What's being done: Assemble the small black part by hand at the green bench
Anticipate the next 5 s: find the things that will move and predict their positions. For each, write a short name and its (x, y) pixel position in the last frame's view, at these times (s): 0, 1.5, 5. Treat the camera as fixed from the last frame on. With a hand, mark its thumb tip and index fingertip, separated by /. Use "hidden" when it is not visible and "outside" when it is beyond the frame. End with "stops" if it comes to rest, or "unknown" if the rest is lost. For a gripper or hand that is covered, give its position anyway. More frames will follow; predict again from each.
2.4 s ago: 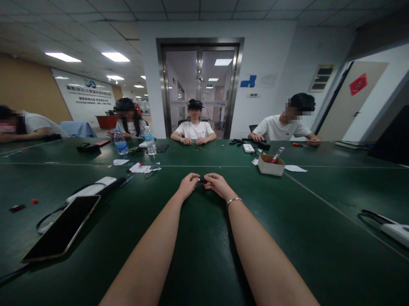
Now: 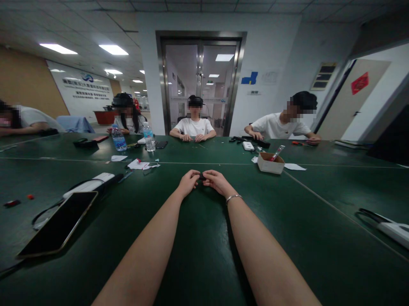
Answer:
right hand: (209, 176)/(211, 175) (210, 176)/(212, 174) (213, 184)/(213, 180)

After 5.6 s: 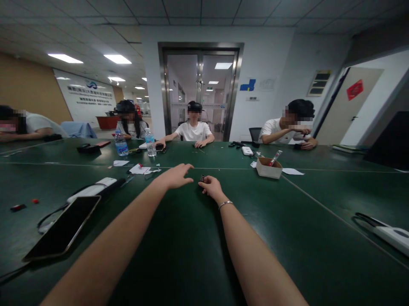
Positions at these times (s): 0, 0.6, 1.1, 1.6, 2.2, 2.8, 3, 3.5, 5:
left hand: (199, 181)/(200, 170) (205, 182)/(204, 181) (204, 184)/(205, 181) (205, 181)/(205, 182) (203, 178)/(202, 186) (203, 178)/(203, 183) (204, 180)/(204, 180) stops

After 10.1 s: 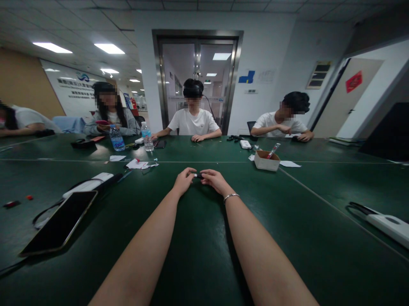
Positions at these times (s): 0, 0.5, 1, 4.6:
left hand: (200, 175)/(203, 173) (200, 175)/(202, 172) (205, 177)/(203, 177) (208, 178)/(206, 179)
right hand: (208, 177)/(207, 174) (207, 178)/(207, 175) (201, 185)/(202, 179) unknown

